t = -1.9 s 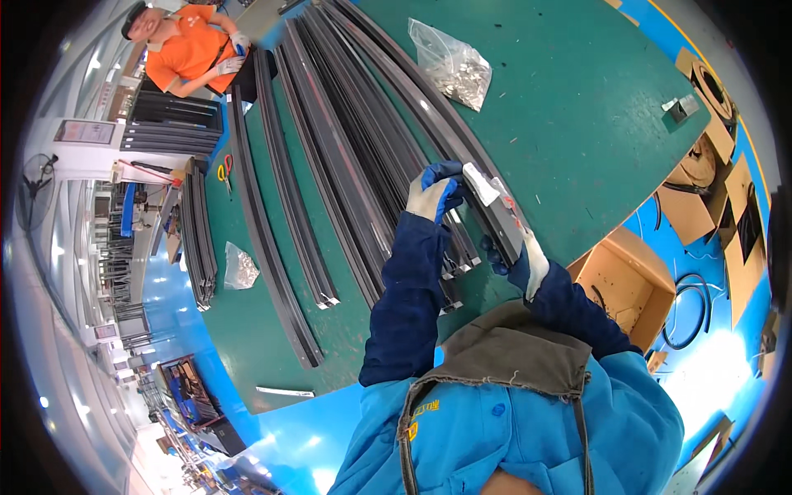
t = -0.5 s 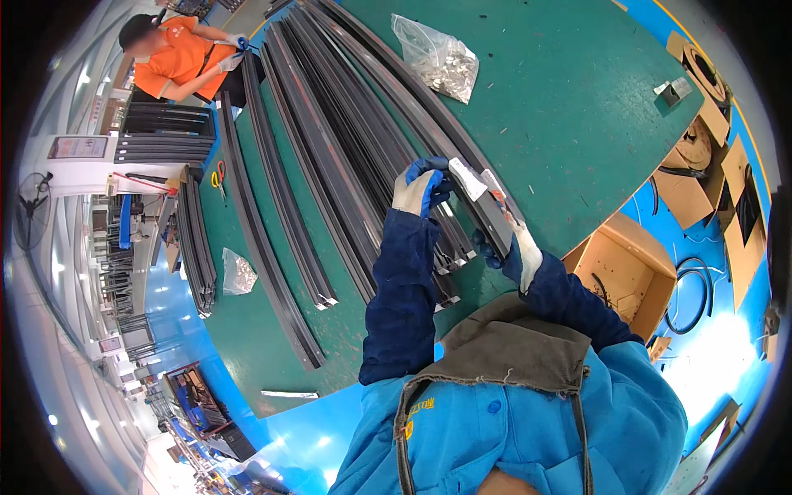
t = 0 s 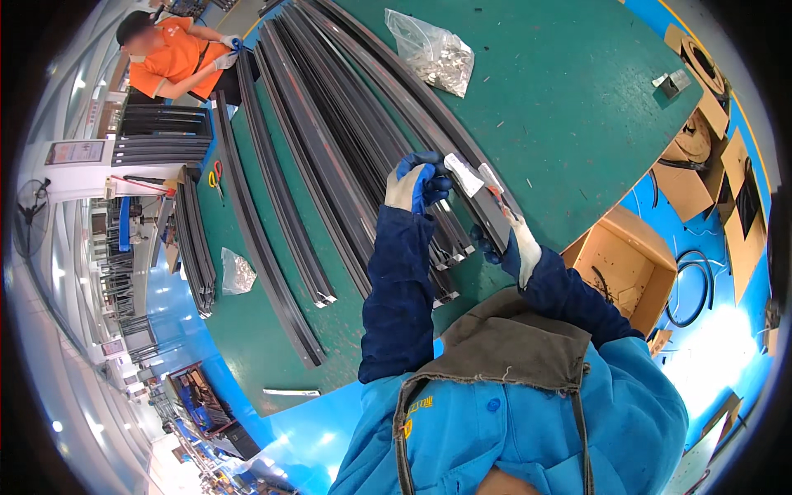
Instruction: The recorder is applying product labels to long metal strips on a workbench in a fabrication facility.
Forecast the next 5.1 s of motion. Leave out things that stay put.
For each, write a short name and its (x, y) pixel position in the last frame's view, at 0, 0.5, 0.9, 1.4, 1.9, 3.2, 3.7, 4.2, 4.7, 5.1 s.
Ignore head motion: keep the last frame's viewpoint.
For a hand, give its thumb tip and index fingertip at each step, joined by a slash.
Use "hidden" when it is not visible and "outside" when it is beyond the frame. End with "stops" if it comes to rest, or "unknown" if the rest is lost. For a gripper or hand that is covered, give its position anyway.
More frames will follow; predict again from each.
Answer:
long dark metal strip with white label: (421, 120) (421, 123) (419, 124) (413, 124) (395, 107) (406, 105) (424, 90) (457, 139) stops
left hand: (429, 167)/(435, 159) (437, 169)/(438, 171) (436, 167)/(434, 169) (430, 167)/(440, 175) (435, 190)/(439, 194) (467, 209)/(472, 214) (497, 197)/(500, 198) (489, 200)/(491, 203) (493, 215)/(490, 206) (498, 216)/(487, 201)
right hand: (492, 219)/(495, 198) (478, 237)/(483, 203) (485, 239)/(490, 205) (482, 243)/(486, 212) (476, 240)/(479, 210) (493, 221)/(485, 207) (522, 195)/(509, 192) (530, 215)/(520, 217) stops

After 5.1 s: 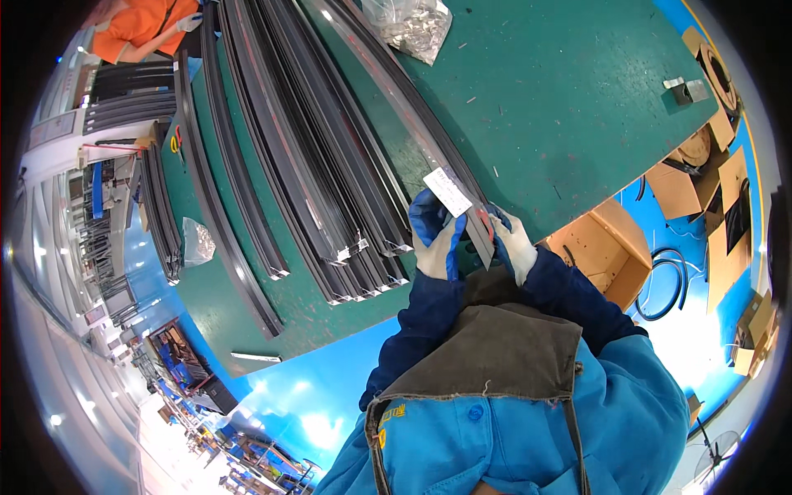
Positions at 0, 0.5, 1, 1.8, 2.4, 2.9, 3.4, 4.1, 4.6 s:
long dark metal strip with white label: (407, 119) (389, 100) (356, 87) (372, 97) (382, 103) (381, 92) (378, 88) (395, 98) (394, 98)
left hand: (450, 214)/(440, 193) (450, 217)/(449, 191) (405, 197)/(410, 165) (423, 205)/(434, 179) (431, 200)/(451, 185) (450, 200)/(469, 191) (434, 191)/(452, 178) (429, 195)/(484, 203) (437, 201)/(470, 206)
right hand: (489, 214)/(480, 209) (507, 221)/(507, 192) (439, 427)/(432, 392) (457, 235)/(468, 191) (455, 205)/(447, 203) (461, 192)/(447, 198) (457, 171)/(441, 183) (469, 223)/(461, 224) (478, 233)/(470, 209)

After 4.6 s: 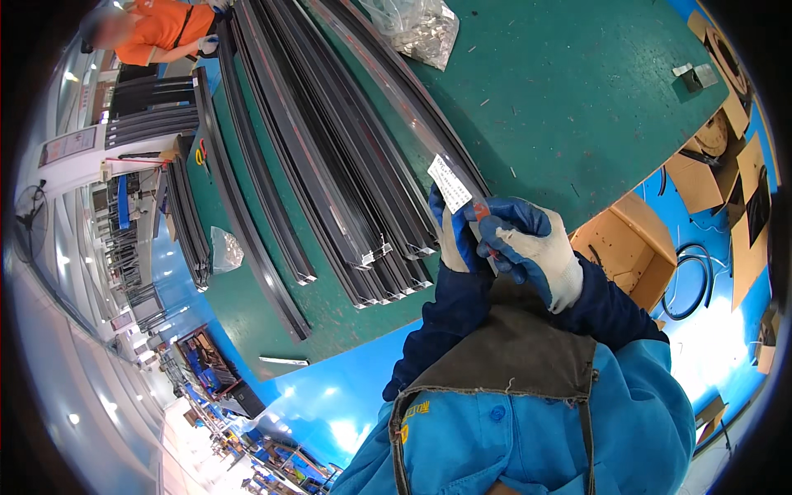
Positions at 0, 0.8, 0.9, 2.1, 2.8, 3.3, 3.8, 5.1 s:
long dark metal strip with white label: (406, 105) (395, 77) (398, 75) (391, 73) (341, 110) (345, 120) (347, 122) (415, 178)
left hand: (454, 202)/(487, 207) (474, 197)/(475, 180) (474, 194)/(472, 180) (474, 198)/(460, 178) (405, 238)/(405, 221) (404, 243)/(400, 226) (388, 239)/(399, 227) (442, 252)/(440, 249)
right hand: (491, 231)/(484, 209) (524, 219)/(516, 206) (529, 220)/(522, 208) (522, 211)/(512, 209) (442, 256)/(437, 249) (432, 255)/(427, 248) (437, 249)/(432, 245) (489, 275)/(487, 271)

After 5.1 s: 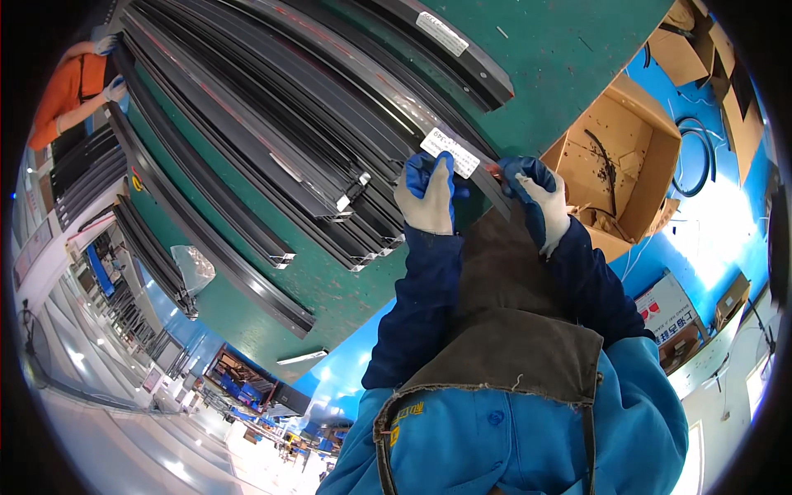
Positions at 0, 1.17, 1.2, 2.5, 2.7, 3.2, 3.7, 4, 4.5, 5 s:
long dark metal strip with white label: (371, 77) (328, 40) (328, 37) (341, 47) (357, 55) (368, 63) (368, 67) stops
left hand: (442, 161)/(438, 160) (446, 165)/(442, 162) (450, 165)/(447, 162) (462, 189)/(431, 153) (464, 192)/(431, 155) (472, 192)/(431, 154) (477, 199)/(425, 156) (473, 199)/(415, 159) (477, 201)/(415, 159) (483, 206)/(433, 162)
right hand: (514, 177)/(508, 172) (516, 196)/(515, 175) (517, 196)/(515, 177) (518, 200)/(511, 169) (519, 204)/(513, 171) (518, 209)/(512, 175) (504, 214)/(506, 184) (508, 209)/(509, 183) (500, 174)/(486, 168) (480, 173)/(468, 166)

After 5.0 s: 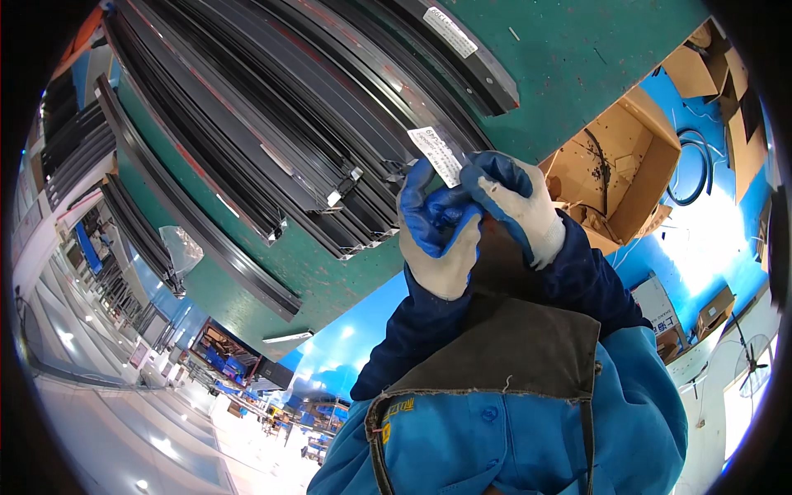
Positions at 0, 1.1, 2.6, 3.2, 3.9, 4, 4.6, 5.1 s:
long dark metal strip with white label: (365, 64) (376, 63) (407, 83) (402, 88) stops
left hand: (477, 219)/(429, 168) (403, 93)/(390, 88) (426, 96)/(390, 81) (450, 190)/(447, 183) (472, 169)/(442, 158) (477, 172)/(438, 157) (491, 181)/(443, 158) (496, 184)/(448, 160)
right hand: (477, 183)/(465, 172) (509, 187)/(498, 187) (510, 201)/(505, 208) (511, 190)/(504, 203) (508, 198)/(514, 215) (507, 198)/(514, 216) (507, 177)/(506, 166) (482, 156)/(481, 133)

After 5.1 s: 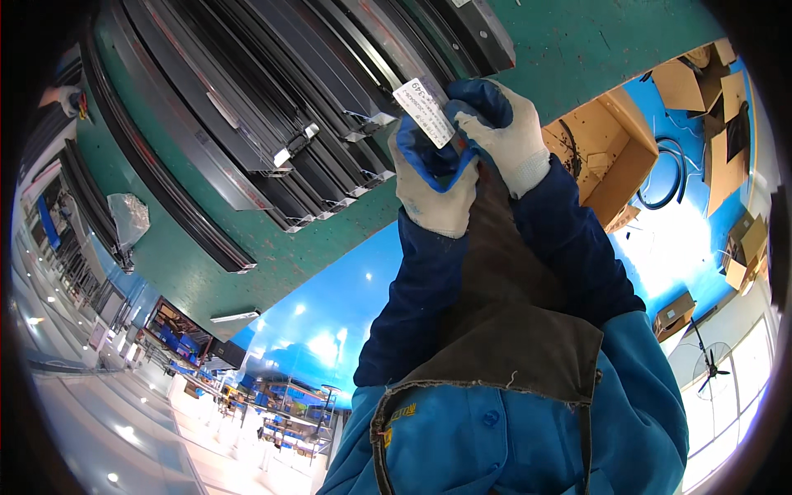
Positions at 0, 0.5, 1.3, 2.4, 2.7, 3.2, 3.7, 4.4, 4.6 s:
long dark metal strip with white label: (384, 37) (384, 37) (385, 34) (386, 36) (386, 37) (385, 38) (387, 39) (379, 30) (370, 23)
left hand: (474, 153)/(420, 120) (478, 154)/(418, 122) (450, 150)/(421, 123) (433, 157)/(414, 127) (436, 158)/(417, 126) (426, 146)/(416, 118) (411, 128)/(407, 112) (423, 127)/(408, 114) (424, 123)/(408, 114)
right hand: (460, 120)/(461, 96) (445, 97)/(449, 76) (474, 140)/(473, 108) (480, 178)/(489, 140) (474, 161)/(484, 128) (474, 167)/(484, 131) (475, 173)/(484, 136) (479, 183)/(488, 139) (482, 192)/(494, 143)

